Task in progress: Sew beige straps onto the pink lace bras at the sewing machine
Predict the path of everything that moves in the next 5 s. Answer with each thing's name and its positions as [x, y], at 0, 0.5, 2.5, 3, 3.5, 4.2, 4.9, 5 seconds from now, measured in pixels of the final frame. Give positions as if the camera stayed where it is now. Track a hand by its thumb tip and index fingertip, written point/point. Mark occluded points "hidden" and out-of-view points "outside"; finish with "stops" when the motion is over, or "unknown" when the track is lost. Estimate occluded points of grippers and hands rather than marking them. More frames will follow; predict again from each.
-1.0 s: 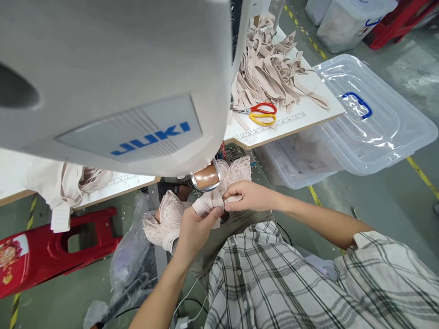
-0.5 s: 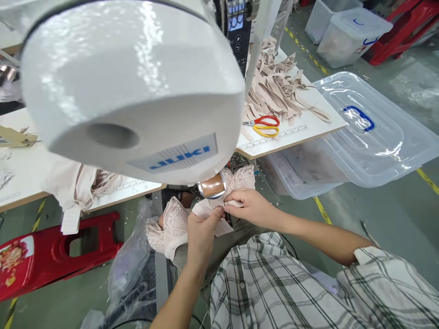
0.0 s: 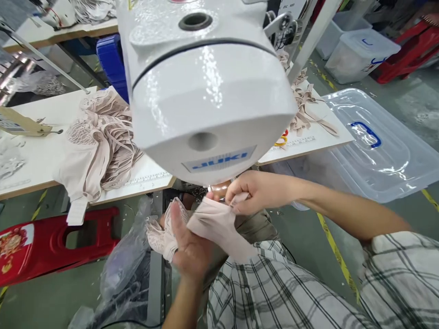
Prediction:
pink lace bra piece: [216, 224] [208, 196] hidden [249, 193] [233, 194] [227, 195] [263, 205] [263, 207]
left hand: [181, 255]/[181, 203] [220, 210]/[227, 194] [228, 207]/[218, 183] [228, 203]/[217, 181] [235, 200]/[225, 176] [229, 203]/[219, 182] [260, 244]/[253, 221] [245, 234]/[243, 225]
right hand: [235, 207]/[233, 210] [233, 188]/[240, 192] unknown

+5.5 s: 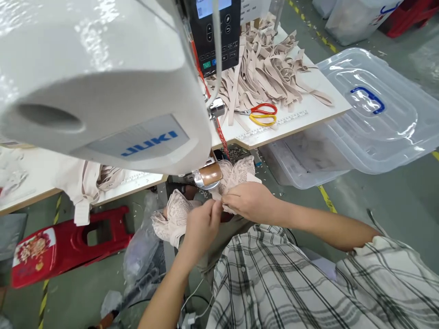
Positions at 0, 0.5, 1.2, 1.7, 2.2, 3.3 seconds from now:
pink lace bra piece: [225, 196] [216, 202] [222, 193] [205, 200] [205, 206] [195, 207]
red and yellow scissors: [261, 114] [261, 114] [260, 110] [274, 165] [242, 205] [238, 206]
left hand: [220, 201]/[220, 216] [213, 200]/[217, 211] [214, 190]/[215, 201] [198, 193]/[203, 200] [203, 200]/[206, 206] [191, 200]/[194, 212]
right hand: [226, 201]/[229, 206] [220, 198]/[215, 193] [256, 126]/[246, 122] [264, 173]/[262, 162] [238, 210]/[231, 201] [235, 210]/[228, 202]

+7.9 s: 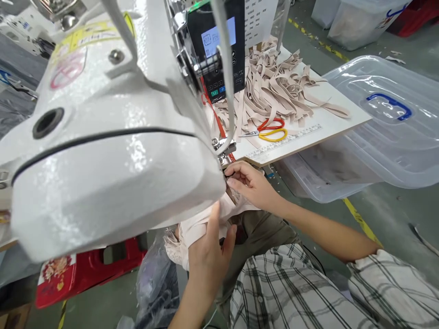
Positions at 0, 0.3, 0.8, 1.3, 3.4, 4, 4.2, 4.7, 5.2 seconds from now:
pink lace bra piece: [209, 218] [215, 210] [251, 220] [239, 225] [190, 242] stops
pink lace bra piece: hidden hidden [255, 189] [255, 189] [221, 206] [273, 265] [271, 240] [268, 238] [262, 239]
left hand: [229, 226]/[215, 200] [236, 232]/[205, 208] [265, 264]/[248, 231] [239, 248]/[243, 251] [160, 258]/[158, 257] [237, 222]/[241, 228] [252, 214]/[249, 226] [257, 224]/[259, 226] [246, 226]/[252, 218]
right hand: [228, 180]/[224, 176] [231, 196]/[230, 186] [254, 218]/[257, 223] [249, 240]/[255, 245] [220, 210]/[218, 202] [252, 274]/[272, 281] [265, 181]/[277, 179] unknown

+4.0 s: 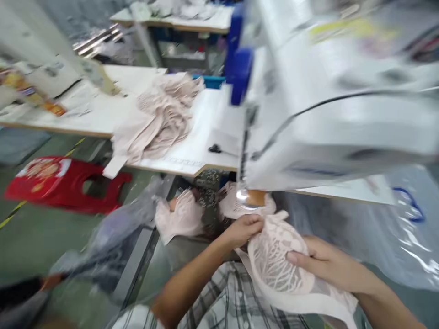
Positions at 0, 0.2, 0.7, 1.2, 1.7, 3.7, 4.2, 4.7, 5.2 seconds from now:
pink lace bra piece: [281, 263] [277, 246] [277, 243] [270, 242] [277, 237] hidden hidden [255, 226] [246, 216]
beige strap: hidden hidden hidden outside [288, 226] hidden hidden hidden hidden
left hand: [263, 215]/[258, 223] [281, 215]/[268, 224] [288, 224]/[282, 228] [275, 221]/[278, 219] [294, 226]/[283, 234] [262, 197]/[266, 191] [262, 198]/[267, 191] [256, 201]/[261, 193] [251, 194]/[253, 191]
right hand: [284, 256]/[289, 272] [306, 196]/[316, 200] unknown

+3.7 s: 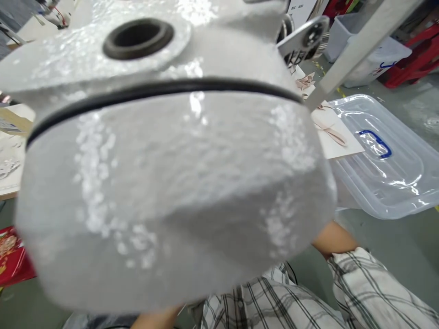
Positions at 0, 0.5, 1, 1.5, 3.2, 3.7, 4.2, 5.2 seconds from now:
pink lace bra piece: hidden hidden [236, 239] [226, 232] hidden [226, 224] [223, 225] [248, 253]
beige strap: hidden hidden hidden hidden hidden [230, 189] [232, 195] [234, 210]
left hand: [222, 216]/[227, 204] [222, 216]/[228, 203] [218, 221]/[223, 208] [210, 215]/[214, 208] [211, 211]/[215, 201] [209, 211]/[211, 208] [206, 208]/[208, 204] [244, 231]/[243, 236]

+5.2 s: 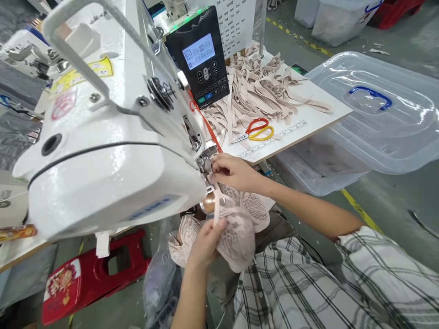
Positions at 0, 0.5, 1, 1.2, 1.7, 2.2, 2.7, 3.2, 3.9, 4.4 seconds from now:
pink lace bra piece: [235, 236] [254, 219] [227, 224] [226, 229] [227, 240] [228, 249] [224, 253] [225, 266] [223, 258] [228, 243]
beige strap: [217, 203] [260, 181] [262, 188] [233, 216] [216, 233] [222, 236] [220, 225] [214, 253] [220, 238] [220, 229]
left hand: [226, 219]/[235, 224] [230, 235]/[227, 243] [182, 229]/[185, 227] [192, 229]/[196, 224] [218, 243]/[219, 232] [220, 238]/[223, 244] [210, 252]/[218, 240] [210, 255]/[218, 252] [214, 235]/[219, 236] [212, 232]/[218, 232]
right hand: [212, 178]/[216, 178] [262, 159]/[270, 163] [266, 153]/[275, 166] [230, 215]/[241, 211] [220, 235]/[218, 232] [223, 243]/[221, 238] [212, 243]/[223, 241] [215, 264]/[220, 270] [219, 245]/[219, 252] [219, 227]/[220, 232]

